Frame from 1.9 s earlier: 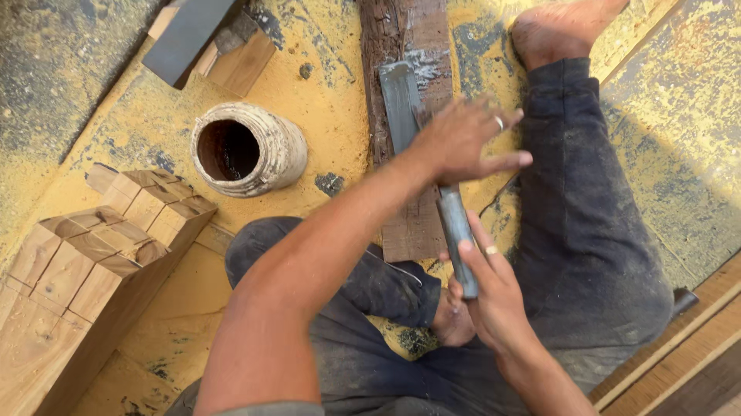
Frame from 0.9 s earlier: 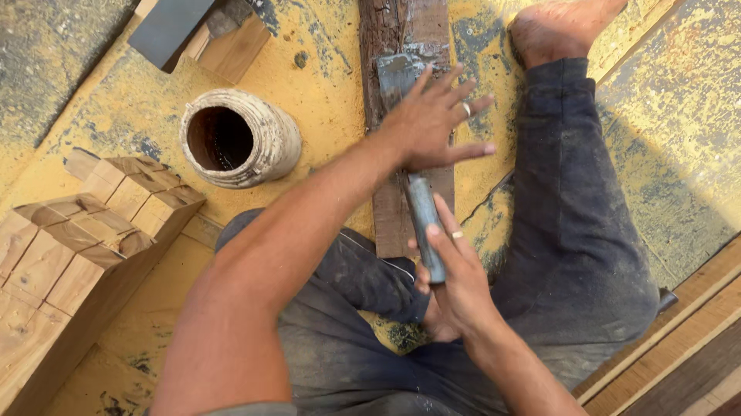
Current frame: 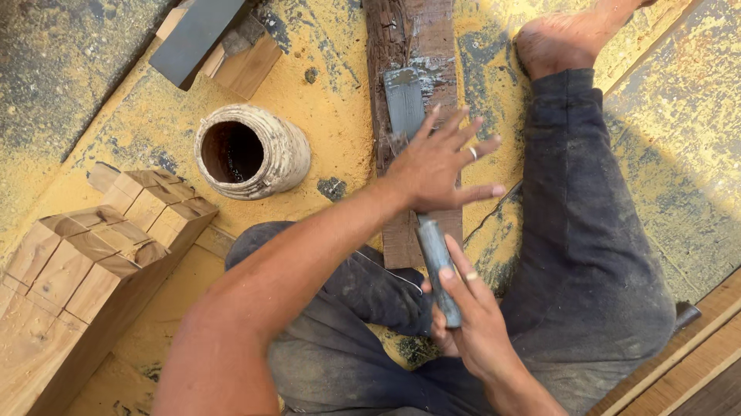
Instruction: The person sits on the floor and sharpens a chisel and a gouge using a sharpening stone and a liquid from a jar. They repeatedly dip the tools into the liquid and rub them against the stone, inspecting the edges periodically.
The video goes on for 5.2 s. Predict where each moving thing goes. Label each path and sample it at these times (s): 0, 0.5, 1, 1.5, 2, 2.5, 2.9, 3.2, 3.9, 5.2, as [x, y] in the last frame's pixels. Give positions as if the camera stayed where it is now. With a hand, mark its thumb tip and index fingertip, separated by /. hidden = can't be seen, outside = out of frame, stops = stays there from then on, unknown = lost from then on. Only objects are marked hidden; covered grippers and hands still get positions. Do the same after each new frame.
chisel with grey metal handle: [425, 223] [432, 222] [430, 196] [443, 177] [448, 190] [426, 177] [408, 223] [411, 205] [426, 217] [488, 392]
left hand: [496, 189]/[496, 134] [511, 191]/[507, 136] [506, 165]/[494, 120] [524, 149]/[485, 136] [529, 160]/[484, 158] [502, 158]/[503, 95] [477, 186]/[482, 123] [488, 169]/[490, 111] [502, 178]/[493, 132] [447, 354]/[443, 279]
right hand: [445, 264]/[447, 231] [454, 271]/[456, 236] [453, 252]/[454, 220] [465, 236]/[465, 206] [471, 252]/[471, 219] [444, 244]/[446, 209] [430, 262]/[431, 228] [431, 250]/[434, 216] [443, 264]/[445, 228] outside/[462, 395]

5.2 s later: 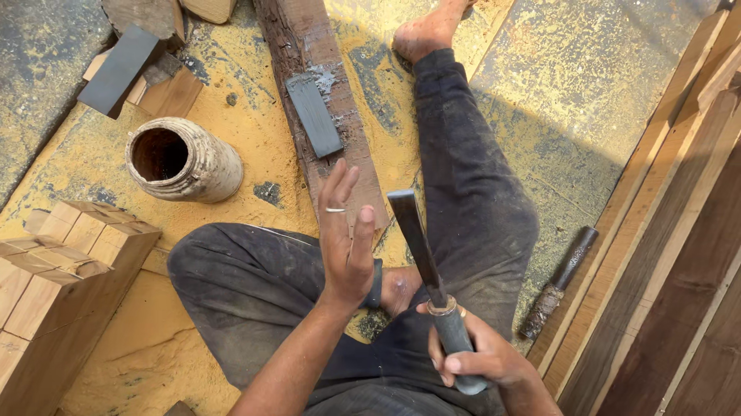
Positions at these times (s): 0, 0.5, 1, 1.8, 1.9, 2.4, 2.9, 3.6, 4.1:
chisel with grey metal handle: [438, 295] [445, 341] [450, 347] [453, 345] [453, 345] [454, 342] [453, 341] [457, 290] [462, 294]
left hand: [368, 214]/[358, 172] [448, 327]/[434, 302] [469, 372]/[472, 340] [471, 381]/[473, 353] [469, 379]/[470, 353] [467, 379]/[465, 341] [459, 385]/[455, 354] [392, 309]/[368, 258] [403, 317]/[388, 263]
right hand: [451, 360]/[420, 311] [444, 400]/[420, 362] [446, 406]/[422, 370] [446, 395]/[426, 359] [445, 393]/[426, 358] [446, 386]/[428, 351] [443, 378]/[431, 349] [465, 284]/[468, 262] [464, 289]/[466, 267]

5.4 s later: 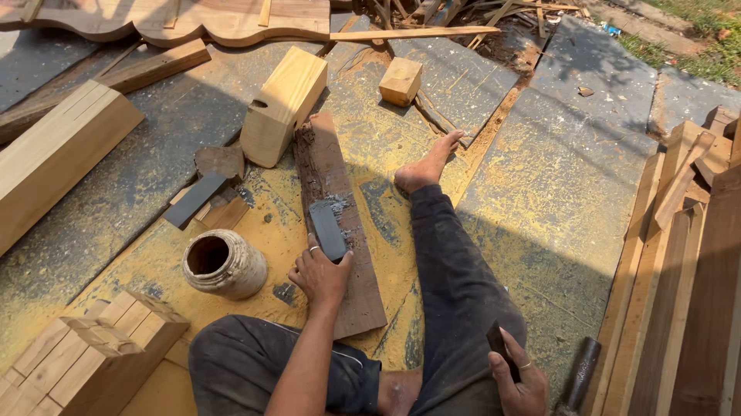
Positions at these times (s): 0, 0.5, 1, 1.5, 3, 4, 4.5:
chisel with grey metal handle: [505, 358] [509, 363] [467, 352] [424, 286] [418, 237] [415, 232] [417, 223]
small blue-grey sharpening stone: [328, 230] [335, 267] [328, 283] [327, 229] stops
left hand: [351, 257]/[308, 238] [356, 296]/[314, 268] [360, 325]/[319, 291] [368, 343]/[351, 299] [372, 291]/[354, 248] [368, 285]/[349, 241] [372, 277]/[354, 236]
right hand: [494, 352]/[504, 329] [498, 356]/[500, 335] [436, 341]/[442, 318] [365, 304]/[363, 287] [359, 253]/[358, 239] [353, 250]/[352, 235] [357, 243]/[355, 230]

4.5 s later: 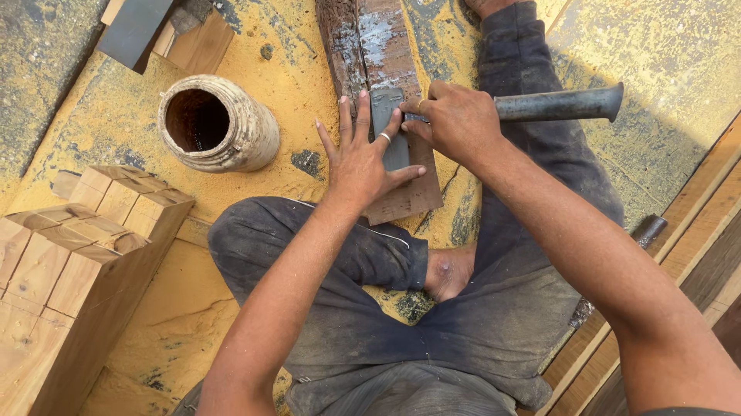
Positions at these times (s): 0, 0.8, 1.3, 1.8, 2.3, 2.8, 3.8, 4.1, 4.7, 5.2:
chisel with grey metal handle: [505, 110] [512, 129] [506, 117] [493, 100] [492, 80] [504, 226] [496, 393] [493, 383] [568, 336] [624, 338]
left hand: [425, 182]/[399, 118] [425, 203]/[402, 138] [422, 186]/[394, 121] [416, 164]/[389, 101] [415, 154]/[385, 90] [412, 257]/[366, 192] outside/[510, 388] outside/[496, 401] [259, 289]/[208, 282] [343, 287]/[326, 275]
right hand: [407, 133]/[405, 112] [413, 156]/[412, 134] [405, 144]/[405, 123] [398, 122]/[397, 99] [394, 108]/[394, 87] [482, 189]/[464, 202] [535, 369]/[457, 361] [521, 373]/[458, 348] [628, 332]/[584, 290] [607, 329]/[615, 321]

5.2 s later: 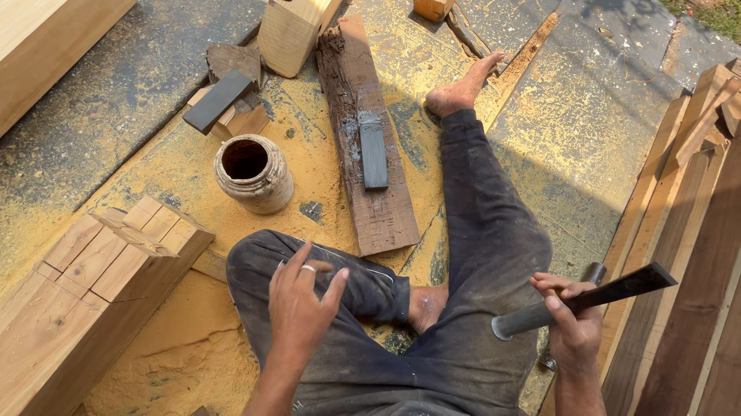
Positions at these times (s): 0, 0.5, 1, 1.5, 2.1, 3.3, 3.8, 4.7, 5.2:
chisel with grey metal handle: [573, 304] [650, 283] [561, 222] [562, 227] [507, 225] [391, 194] [354, 184] [351, 200] [349, 195]
small blue-grey sharpening stone: [373, 155] [373, 155] [363, 155] [362, 136] [368, 138] stops
crusty white jar: [254, 173] [254, 173] [254, 173] [254, 173] [254, 173] [301, 172] [310, 179] stops
left hand: [341, 269]/[326, 266] [383, 199]/[347, 181] [378, 180]/[350, 172] [382, 160]/[352, 156] [340, 175]/[299, 162] [317, 201]/[280, 144] [343, 211]/[330, 166] [343, 220]/[339, 177] [338, 212]/[328, 166]
right hand: [558, 298]/[563, 293] [643, 285]/[645, 259] [546, 232]/[540, 203] [550, 235]/[543, 208] [506, 223]/[496, 204] [415, 221]/[408, 181] [372, 195]/[364, 179] [366, 217]/[364, 192] [372, 216]/[369, 189]

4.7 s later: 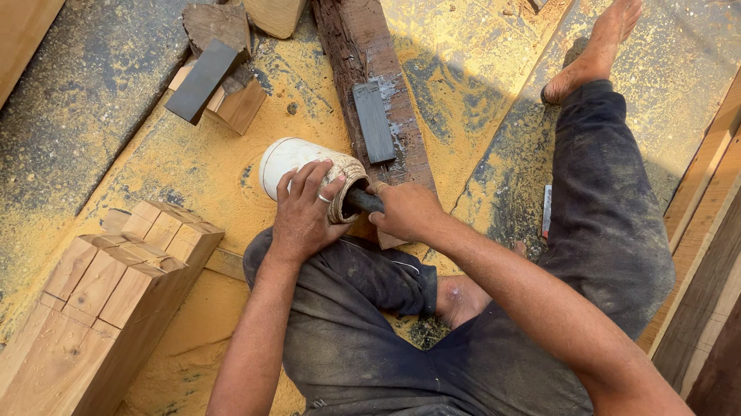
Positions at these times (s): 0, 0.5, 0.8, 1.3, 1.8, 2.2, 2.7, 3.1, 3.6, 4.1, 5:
chisel with grey metal handle: [357, 199] [354, 197] [428, 191] [469, 150] [470, 165] [486, 247] [477, 282] [477, 259] [476, 107] [464, 121] [471, 116]
crusty white jar: [313, 177] [307, 174] [294, 153] [254, 163] stops
left hand: [349, 221]/[341, 178] [343, 213]/[327, 167] [315, 184]/[266, 135] [254, 231]/[211, 216] [311, 240]/[294, 225] [434, 189]/[431, 168] [487, 237]/[476, 225] [471, 242]/[464, 211] [372, 167]/[346, 133] [403, 184]/[379, 135] [418, 172]/[387, 128]
right hand: [375, 219]/[372, 188] [380, 221]/[376, 187] [461, 222]/[455, 184] [508, 179]/[499, 154] [490, 208]/[496, 174] [469, 279]/[459, 242] [513, 268]/[452, 283] [497, 243]/[446, 231] [406, 136]/[398, 120] [395, 146]/[390, 128] [398, 139]/[397, 122]

